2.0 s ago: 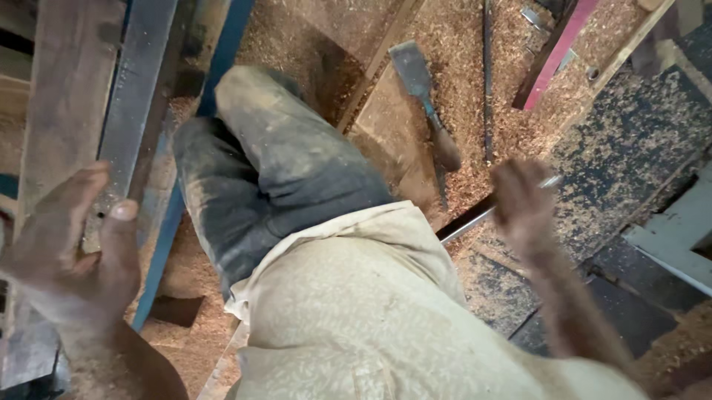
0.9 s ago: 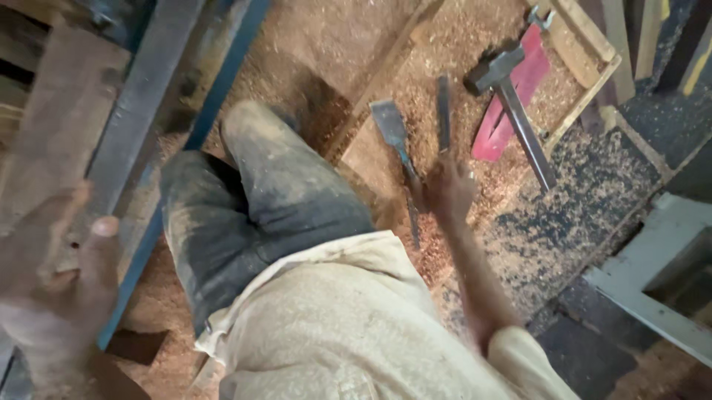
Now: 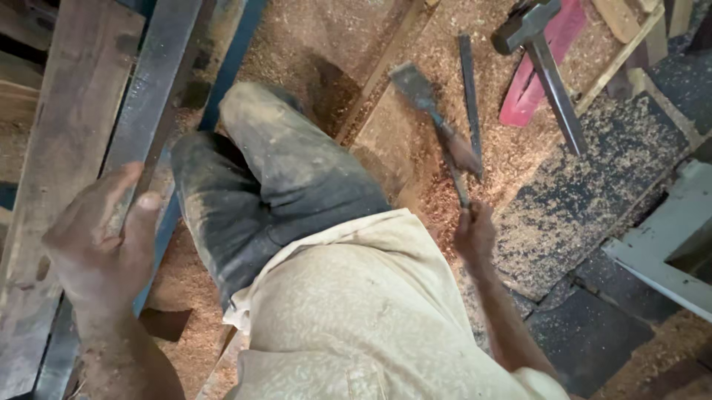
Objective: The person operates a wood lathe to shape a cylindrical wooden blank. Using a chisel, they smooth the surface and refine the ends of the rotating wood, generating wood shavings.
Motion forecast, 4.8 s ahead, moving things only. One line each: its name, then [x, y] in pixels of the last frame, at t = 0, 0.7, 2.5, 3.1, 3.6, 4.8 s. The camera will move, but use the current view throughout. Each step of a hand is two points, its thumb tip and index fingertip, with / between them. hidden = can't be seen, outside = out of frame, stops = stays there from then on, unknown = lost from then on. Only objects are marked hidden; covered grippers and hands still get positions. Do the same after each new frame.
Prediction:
long flat steel turning chisel: [457, 183] [481, 130] hidden hidden hidden outside
left hand: [153, 189]/[130, 172] [147, 195]/[135, 173] [274, 245]/[267, 230] outside outside/[135, 396] [255, 104]/[265, 113]
right hand: [464, 210]/[471, 206] [483, 176]/[489, 175] [421, 184]/[433, 181] [327, 158]/[340, 156] [426, 56]/[443, 67] [407, 38]/[406, 33]

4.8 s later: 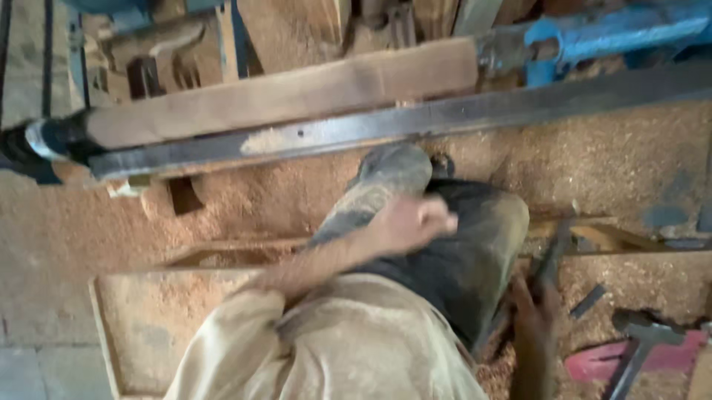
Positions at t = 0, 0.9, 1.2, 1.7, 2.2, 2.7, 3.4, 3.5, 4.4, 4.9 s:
long flat steel turning chisel: [551, 261] [445, 186] [444, 180] [446, 177] [445, 174] [445, 172] [454, 172] [455, 173] [459, 173] [467, 179]
left hand: [451, 227]/[439, 226] [425, 159]/[451, 144] [427, 145]/[447, 134] [426, 142]/[447, 125] [425, 141]/[447, 121] [430, 140]/[455, 118] [443, 135]/[471, 116] [443, 136]/[471, 116] [450, 135]/[486, 112] [456, 146]/[484, 131]
right hand: [519, 286]/[519, 281] [444, 216]/[443, 197] [446, 218]/[452, 192] [448, 213]/[452, 185] [446, 211]/[452, 183] [444, 210]/[453, 183] [450, 209]/[459, 182] [450, 209]/[459, 183] [450, 205]/[462, 181] [471, 213]/[464, 206]

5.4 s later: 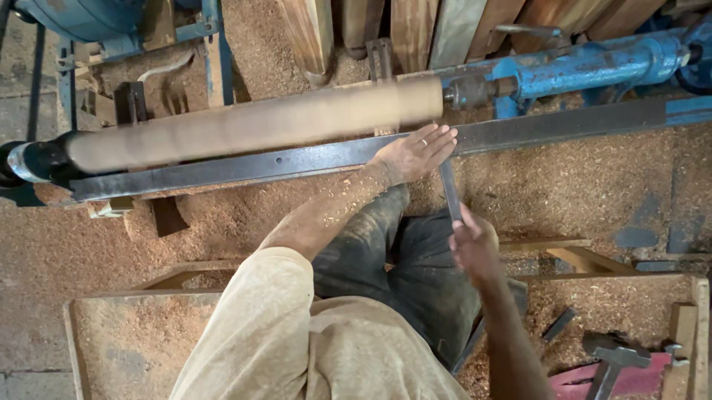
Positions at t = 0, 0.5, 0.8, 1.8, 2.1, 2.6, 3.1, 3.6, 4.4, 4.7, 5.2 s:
long flat steel turning chisel: [449, 187] [440, 193] [448, 187] [442, 187] [434, 187] [439, 188] [434, 184] [436, 183] [457, 183] [414, 203] [432, 185]
left hand: [430, 156]/[453, 141] [428, 159]/[451, 141] [430, 156]/[451, 139] [425, 156]/[444, 135] [420, 155]/[445, 133] [417, 159]/[434, 138] [418, 155]/[437, 133] [413, 158]/[431, 137] [424, 175]/[450, 158] [415, 192]/[445, 182] [405, 161]/[428, 143]
right hand: [457, 223]/[457, 202] [437, 225]/[443, 203] [452, 224]/[453, 203] [448, 226]/[452, 202] [430, 222]/[440, 199] [449, 225]/[449, 201] [440, 224]/[443, 200] [447, 225]/[447, 201] [459, 229]/[461, 209] [430, 236]/[432, 213] [443, 222]/[442, 198]

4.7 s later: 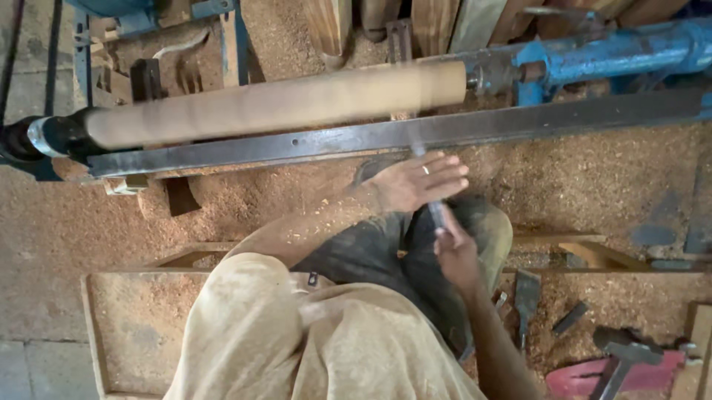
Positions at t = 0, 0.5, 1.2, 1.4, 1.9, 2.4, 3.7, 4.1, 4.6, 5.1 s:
long flat steel turning chisel: [431, 198] [451, 181] [442, 184] [450, 180] [449, 178] [444, 184] [440, 177] [443, 175] [438, 176] [429, 186]
left hand: [432, 187]/[466, 179] [423, 155]/[449, 136] [423, 153]/[446, 138] [421, 154]/[443, 136] [425, 152]/[445, 134] [414, 157]/[458, 147] [416, 154]/[433, 140] [416, 154]/[434, 137] [416, 155]/[433, 137] [415, 155]/[441, 138]
right hand: [446, 232]/[449, 209] [461, 220]/[461, 195] [448, 221]/[454, 198] [464, 219]/[464, 195] [460, 218]/[464, 193] [445, 226]/[452, 200] [455, 214]/[455, 191] [456, 213]/[457, 191] [450, 213]/[451, 193] [425, 218]/[434, 198]

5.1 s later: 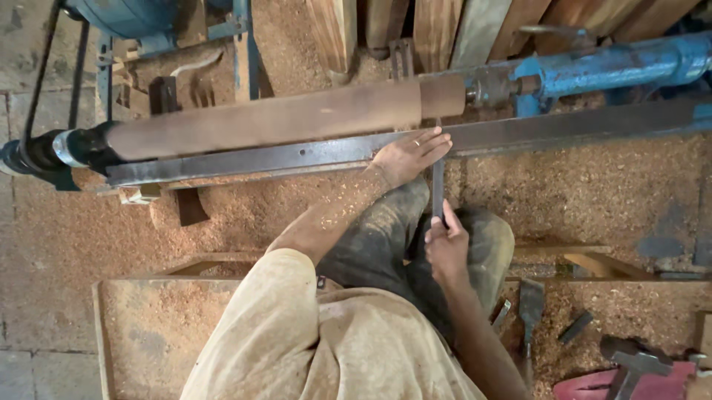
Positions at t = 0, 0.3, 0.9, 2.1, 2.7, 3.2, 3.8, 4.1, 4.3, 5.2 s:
long flat steel turning chisel: [437, 187] [437, 187] [497, 154] [457, 175] [465, 175] [451, 178] [445, 177] stops
left hand: [423, 157]/[448, 141] [425, 158]/[462, 141] [464, 174]/[456, 183] [439, 149]/[458, 130] [442, 146]/[451, 126] [437, 149]/[457, 128] [435, 149]/[462, 128] [429, 151]/[452, 130] [428, 151]/[446, 129] [426, 151]/[453, 130]
right hand: [433, 218]/[442, 198] [432, 216]/[442, 198] [487, 209]/[504, 196] [460, 211]/[462, 187] [475, 207]/[474, 184] [448, 211]/[454, 190] [436, 208]/[445, 190] [440, 212]/[448, 190] [449, 213]/[451, 189] [439, 212]/[446, 192]

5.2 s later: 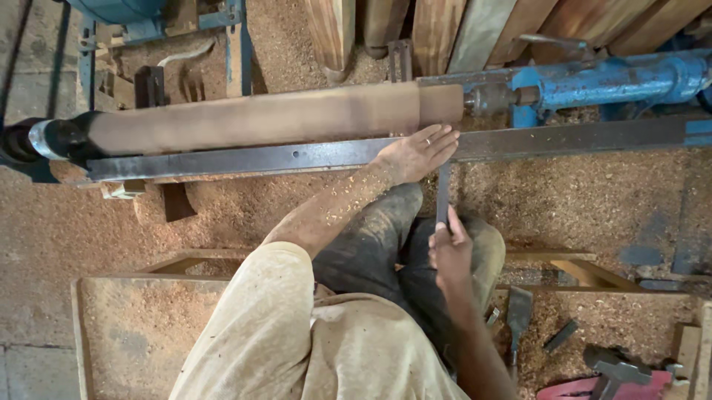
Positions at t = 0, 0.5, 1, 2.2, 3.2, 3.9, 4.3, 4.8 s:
long flat steel turning chisel: [443, 191] [437, 193] [466, 184] [447, 188] [450, 184] stops
right hand: [438, 226]/[445, 205] [426, 223]/[436, 205] [476, 223]/[476, 203] [450, 225]/[453, 201] [448, 221]/[452, 195] [444, 218]/[449, 194] [443, 217]/[451, 193] [449, 217]/[459, 197]

